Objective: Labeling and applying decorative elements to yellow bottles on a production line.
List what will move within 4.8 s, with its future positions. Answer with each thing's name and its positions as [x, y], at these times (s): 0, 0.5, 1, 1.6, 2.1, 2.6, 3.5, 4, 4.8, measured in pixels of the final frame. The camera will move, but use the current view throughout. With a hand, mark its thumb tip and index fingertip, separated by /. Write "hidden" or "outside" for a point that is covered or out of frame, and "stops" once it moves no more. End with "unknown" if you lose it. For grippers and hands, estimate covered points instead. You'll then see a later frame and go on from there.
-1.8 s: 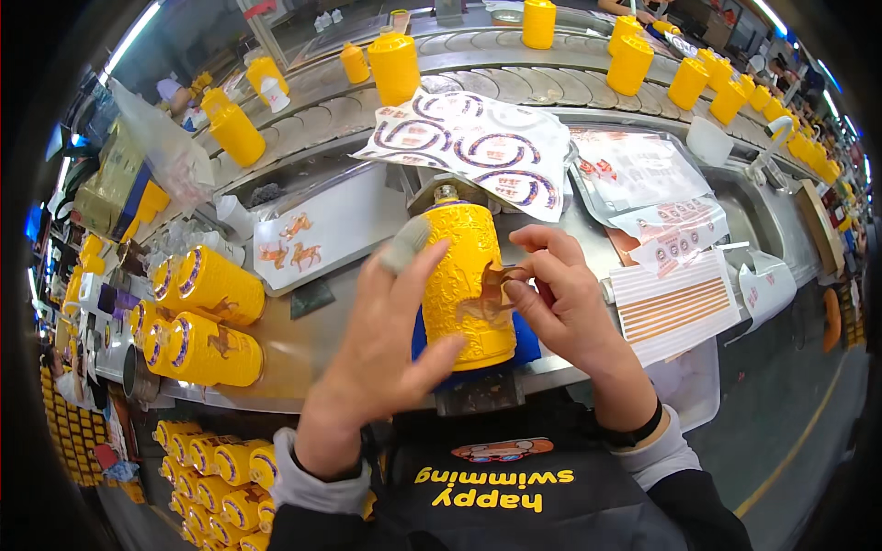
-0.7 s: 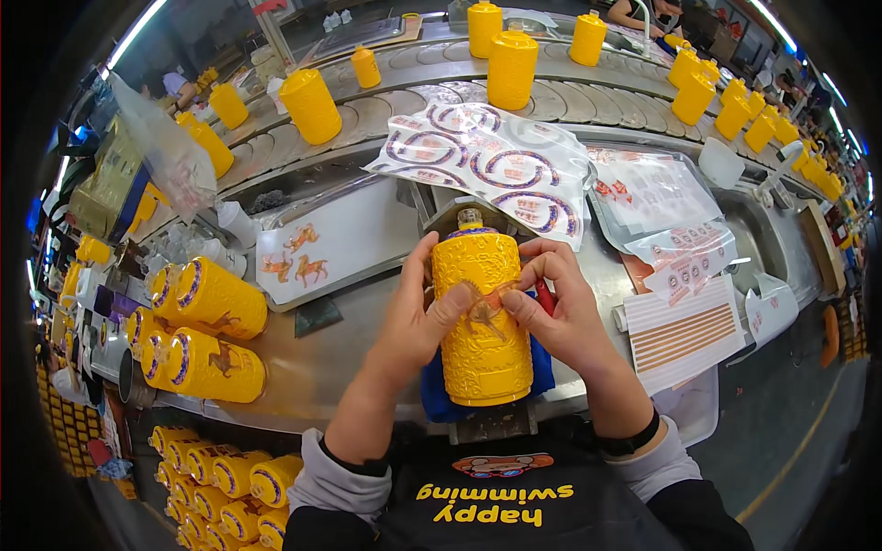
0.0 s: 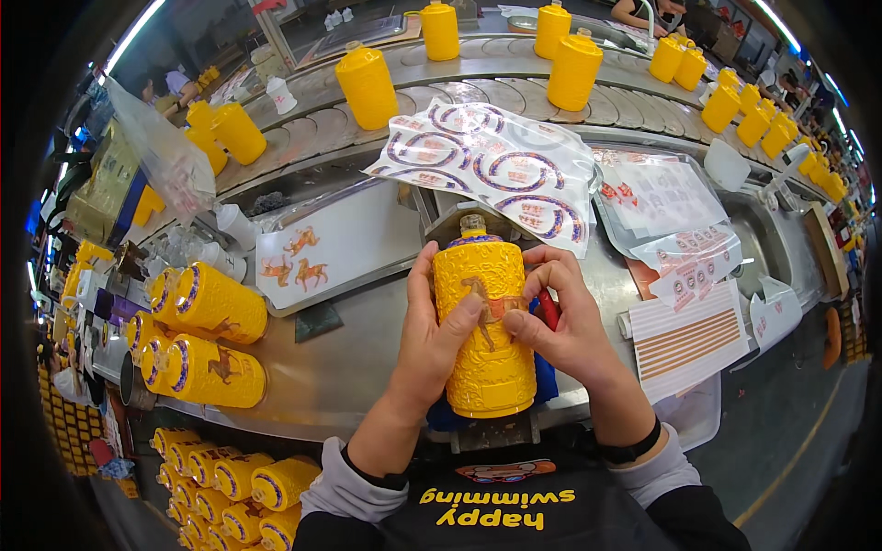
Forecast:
left hand: [473, 297]/[440, 250] [471, 297]/[441, 252] [467, 299]/[438, 250] [469, 301]/[438, 250] [467, 304]/[436, 250] [466, 305]/[437, 250] [451, 299]/[436, 250] [466, 305]/[437, 250] [467, 304]/[439, 252]
right hand: [504, 317]/[529, 298] [506, 308]/[529, 292] [504, 303]/[527, 290] [504, 307]/[527, 289] [511, 301]/[525, 288] [506, 308]/[527, 288] [506, 306]/[526, 287] [503, 308]/[529, 288] [518, 293]/[526, 288]

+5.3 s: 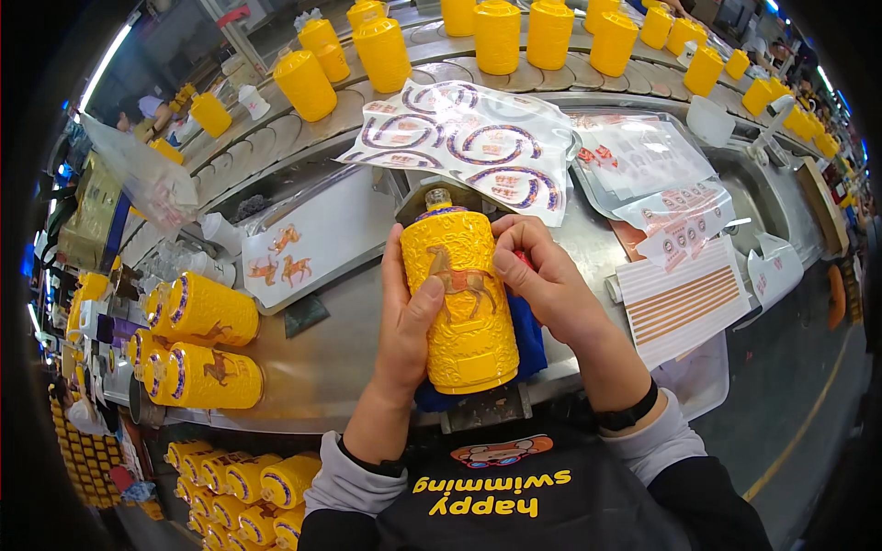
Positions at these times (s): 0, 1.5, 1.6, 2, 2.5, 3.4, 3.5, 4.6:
red squeegee: [522, 260] [515, 262] [514, 262] [514, 262] [513, 262] [518, 265] [518, 265] [492, 275]
right hand: [487, 267]/[498, 257] [482, 266]/[485, 227] [482, 267]/[485, 227] [482, 266]/[485, 229] [488, 261]/[484, 227] [497, 264]/[488, 230] [496, 264]/[487, 231] [480, 245]/[487, 235]

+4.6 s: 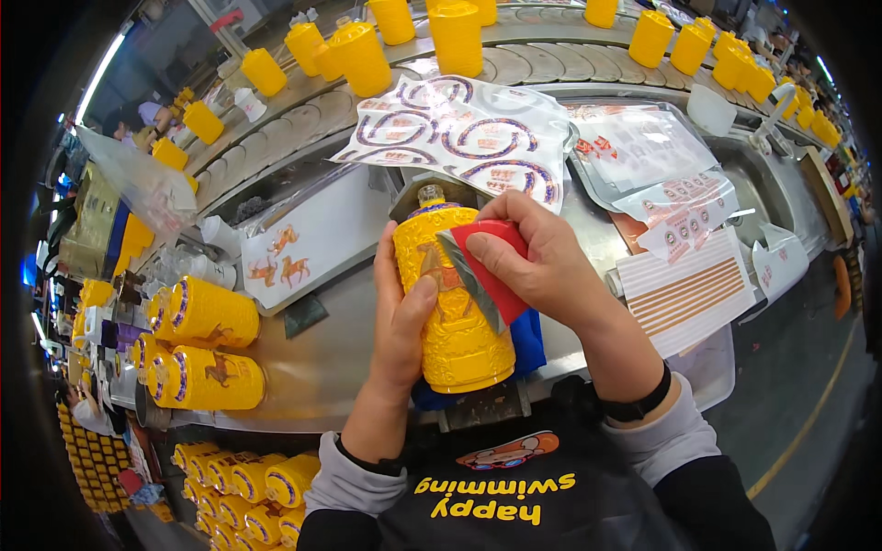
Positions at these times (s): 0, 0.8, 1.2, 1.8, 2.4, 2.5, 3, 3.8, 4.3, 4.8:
red squeegee: [487, 271] [454, 181] [557, 278] [577, 303] [577, 303] [577, 303] [577, 303] [577, 303] [577, 303] [565, 298]
left hand: [427, 280]/[401, 224] [391, 269]/[412, 225] [398, 270]/[410, 227] [389, 343]/[387, 299] [404, 428]/[400, 420] [395, 447]/[393, 444] [387, 440]/[381, 436] [381, 394]/[371, 380] [395, 442]/[394, 436] [476, 390]/[417, 316]
right hand: [473, 241]/[481, 230] [452, 199]/[448, 185] [540, 266]/[543, 254] [625, 388]/[616, 356] [599, 450]/[603, 448] [595, 446]/[600, 442] [586, 414]/[590, 407] [585, 370]/[589, 360] [637, 380]/[640, 371] [573, 314]/[579, 270]

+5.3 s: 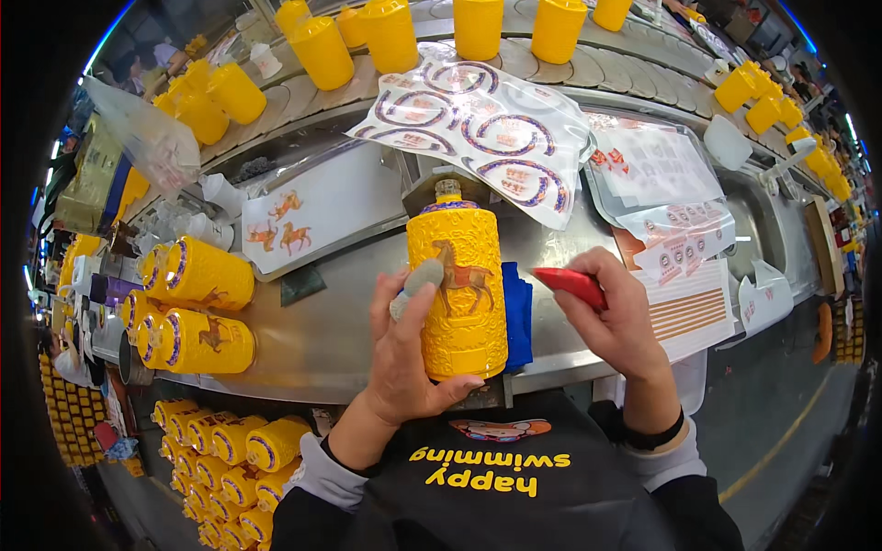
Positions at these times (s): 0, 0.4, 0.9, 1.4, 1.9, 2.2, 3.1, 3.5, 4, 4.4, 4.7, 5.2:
brown horse decal: [463, 277] [462, 270] [461, 276] [453, 250] [456, 271] [457, 274] [463, 284] [457, 282] [454, 283] [454, 282] [455, 279] [458, 270]
red squeegee: [571, 285] [496, 297] [471, 216] [507, 289] hidden hidden hidden hidden hidden [621, 149] hidden hidden
small calligraphy decal: hidden hidden hidden hidden hidden hidden hidden hidden hidden [582, 121] [592, 124] [606, 165]
left hand: [484, 378]/[431, 289] [486, 386]/[423, 285] [482, 383]/[429, 316] [495, 375]/[461, 302] [487, 372]/[423, 299] [486, 374]/[423, 303] [487, 374]/[432, 312] [484, 373]/[428, 312] [482, 376]/[423, 313] [480, 369]/[419, 308] [478, 367]/[416, 304] [476, 366]/[414, 300]
right hand: [563, 306]/[562, 276] [503, 326]/[504, 314] [464, 231]/[467, 218] [491, 282]/[504, 263] [613, 222]/[602, 202] [581, 147]/[553, 133] [583, 108]/[561, 109] [589, 122]/[568, 116] [575, 120]/[587, 127] [584, 121]/[590, 126] [597, 128]/[601, 131] [611, 167]/[616, 164]

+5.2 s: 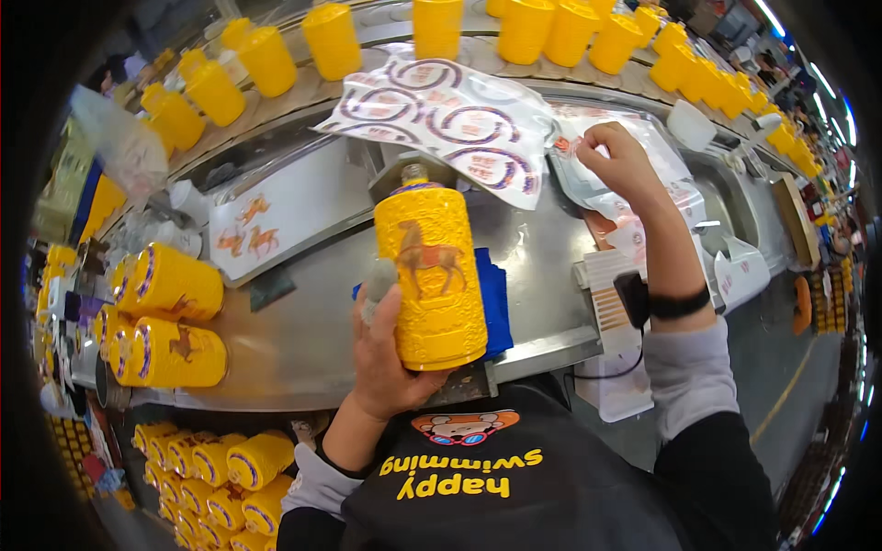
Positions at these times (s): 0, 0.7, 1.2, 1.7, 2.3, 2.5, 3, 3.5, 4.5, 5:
brown horse decal: [429, 258] [431, 250] [433, 251] [431, 252] [431, 253] [431, 252] [431, 253] [433, 252] [412, 247] [394, 252]
red squeegee: hidden hidden [501, 295] [501, 295] [501, 297] [501, 295] [504, 292] [526, 273] hidden hidden
small calligraphy decal: [571, 149] [451, 312] [445, 311] [444, 311] [441, 315] [439, 313] [445, 312] [449, 313] [417, 308] [391, 308]
left hand: [455, 357]/[386, 291] [436, 306]/[384, 246] [428, 311]/[384, 251] [431, 311]/[385, 253] [413, 309]/[383, 253] [411, 307]/[382, 252] [426, 308]/[383, 253] [428, 307]/[386, 250] [447, 357]/[381, 291] [420, 359]/[354, 284]
right hand: [576, 150]/[581, 148] [476, 313]/[480, 305] [457, 305]/[475, 294] [455, 306]/[473, 293] [460, 304]/[473, 293] [461, 302]/[473, 290] [463, 303]/[478, 288] [485, 286]/[498, 253] [645, 278]/[628, 259] [651, 329]/[647, 314]

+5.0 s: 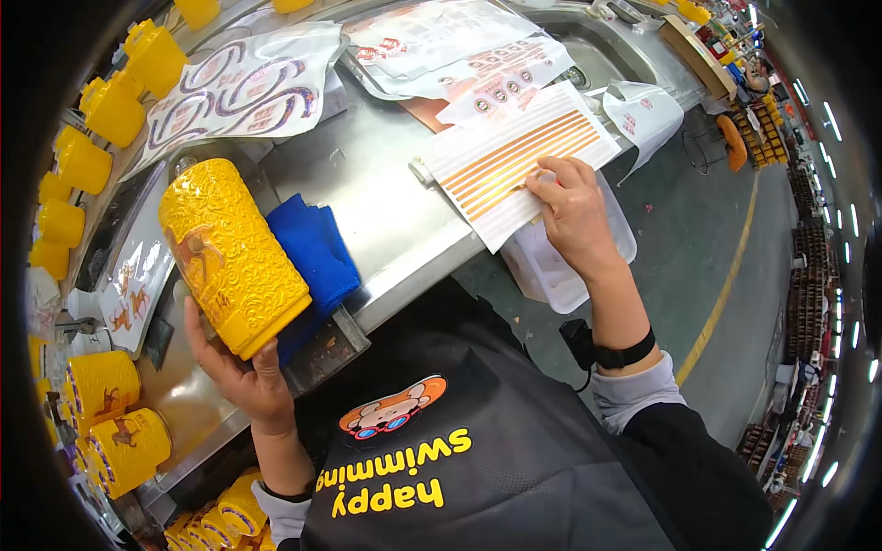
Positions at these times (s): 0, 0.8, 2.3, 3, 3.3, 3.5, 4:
red squeegee: hidden [496, 160] [325, 240] hidden hidden hidden hidden
thin gold strip decal: [531, 183] hidden [301, 314] [307, 310] [304, 311] [311, 304] [305, 309]
left hand: [262, 344]/[188, 301] [305, 309]/[243, 273] [265, 333]/[230, 316] [270, 327]/[223, 303] [267, 331]/[222, 305] [285, 360]/[268, 361] [278, 336]/[237, 330]
right hand: [545, 197]/[533, 182] [479, 212]/[479, 205] [332, 302]/[331, 290] [354, 287]/[354, 279] [354, 282]/[354, 274] [352, 280]/[353, 272] [347, 286]/[357, 279]

